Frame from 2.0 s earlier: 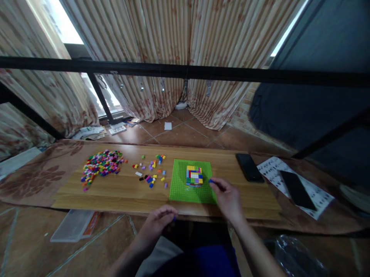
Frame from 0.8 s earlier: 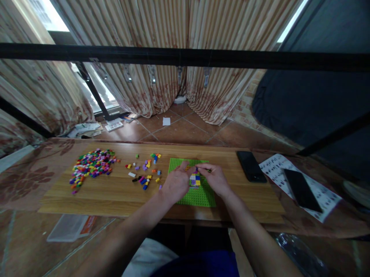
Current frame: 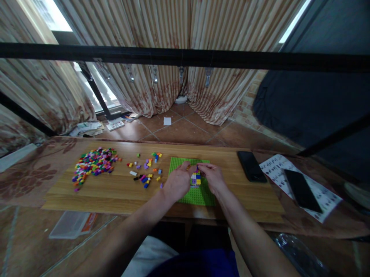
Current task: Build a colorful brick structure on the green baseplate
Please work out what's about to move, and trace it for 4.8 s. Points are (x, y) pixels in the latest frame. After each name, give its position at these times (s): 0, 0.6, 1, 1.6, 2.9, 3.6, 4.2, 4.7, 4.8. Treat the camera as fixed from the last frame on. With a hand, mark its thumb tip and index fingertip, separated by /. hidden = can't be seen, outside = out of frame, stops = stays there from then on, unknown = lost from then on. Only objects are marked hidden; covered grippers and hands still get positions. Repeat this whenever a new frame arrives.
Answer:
small blue brick: hidden (189, 174) (193, 179) (200, 170) (199, 168) (199, 172) stops
left hand: (186, 177)/(197, 168) (190, 174)/(190, 169) (194, 175)/(194, 171) (186, 166)/(189, 162) (199, 168)/(200, 168) (183, 167)/(186, 162) (181, 174)/(180, 164) (127, 184)/(130, 175) (126, 181)/(131, 172)
right hand: (197, 166)/(196, 165) (199, 177)/(196, 174) (196, 182)/(192, 177) (202, 170)/(199, 169) (200, 166)/(199, 167) (203, 170)/(199, 163) (213, 171)/(205, 163) (225, 194)/(221, 187) (227, 196)/(222, 190)

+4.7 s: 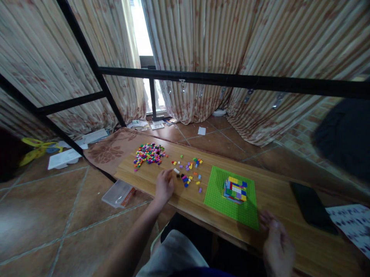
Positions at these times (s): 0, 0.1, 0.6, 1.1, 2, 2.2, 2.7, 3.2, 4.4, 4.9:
white brick: (176, 171) (176, 171) (175, 168) (225, 223) (252, 199) (251, 190) (247, 189) (246, 189) stops
left hand: (172, 177)/(175, 170) (171, 174)/(176, 168) (172, 170)/(174, 169) (227, 226)/(230, 228) (236, 200)/(242, 197) (232, 196)/(238, 189) (235, 205)/(242, 192) stops
right hand: (274, 222)/(265, 213) (276, 226)/(267, 217) (285, 236)/(275, 228) (230, 225)/(223, 216) (252, 203)/(250, 198) (251, 191)/(251, 189) (248, 190)/(247, 192) (244, 189)/(249, 195) (243, 188)/(247, 192) (242, 189)/(247, 193)

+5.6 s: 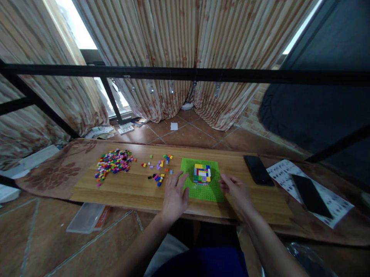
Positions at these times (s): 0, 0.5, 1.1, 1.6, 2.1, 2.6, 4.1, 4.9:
lilac brick: (174, 183) (177, 183) (180, 182) (199, 174) (181, 180) (164, 184) stops
long blue brick: hidden hidden hidden hidden hidden (165, 162) hidden (188, 167)
left hand: (185, 188)/(188, 175) (171, 189)/(173, 186) (180, 184)/(183, 182) (199, 174)/(202, 173) (169, 186)/(172, 186) (154, 179)/(158, 175) (168, 161)/(165, 161) (187, 170)/(189, 169)
right hand: (221, 175)/(222, 179) (230, 189)/(230, 189) (228, 189)/(228, 189) stops

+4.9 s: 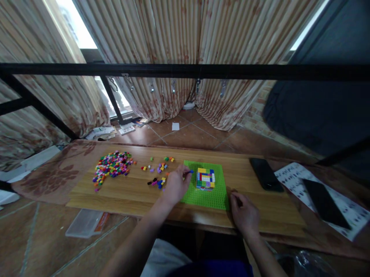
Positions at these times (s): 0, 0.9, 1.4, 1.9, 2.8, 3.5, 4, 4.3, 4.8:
long blue brick: (190, 172) (205, 175) hidden hidden hidden hidden hidden (169, 191) (169, 191)
left hand: (189, 175)/(191, 174) (208, 174)/(211, 174) (209, 175)/(211, 173) (211, 175)/(211, 168) (210, 175)/(210, 174) (199, 174)/(200, 175) (170, 192)/(174, 194) (170, 192)/(172, 190) (139, 180)/(142, 174)

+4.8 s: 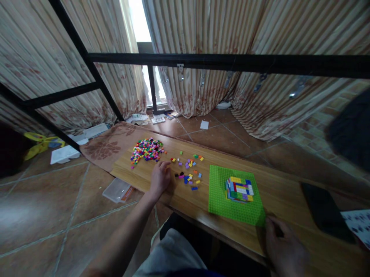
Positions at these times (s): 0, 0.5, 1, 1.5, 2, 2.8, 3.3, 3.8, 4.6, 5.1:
small yellow brick: (198, 182) (198, 182) (198, 182) (198, 182) (198, 182) (198, 182) (197, 182) (243, 187) (247, 183) (246, 181)
small bunch of assorted bricks: (188, 169) (188, 169) (192, 172) (193, 177) (189, 176) stops
left hand: (168, 169)/(171, 164) (188, 154)/(187, 147) (206, 168)/(210, 166) (200, 178)/(205, 177) (178, 168)/(181, 162) (170, 161)/(173, 159) stops
right hand: (269, 221)/(268, 220) (267, 220)/(267, 219) (268, 218)/(267, 219) (268, 218)/(267, 218) (269, 220)/(267, 219) (205, 189)/(199, 184) (200, 183)/(194, 183) (244, 190)/(240, 188) (251, 185)/(246, 182) (246, 179)/(244, 176)

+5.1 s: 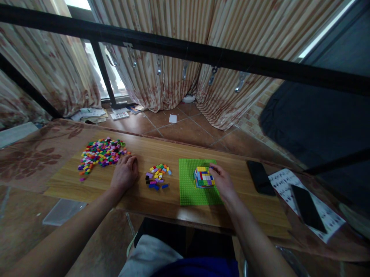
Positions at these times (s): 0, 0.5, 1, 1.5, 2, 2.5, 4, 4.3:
yellow brick: hidden hidden hidden (167, 170) (167, 170) (166, 170) (210, 174) (210, 174)
right hand: (209, 168)/(208, 165) (209, 168)/(207, 166) (228, 168)/(225, 166) (173, 197)/(168, 194) (172, 172)/(168, 172) (169, 171)/(165, 171) (211, 175)/(207, 174) (211, 176)/(208, 176)

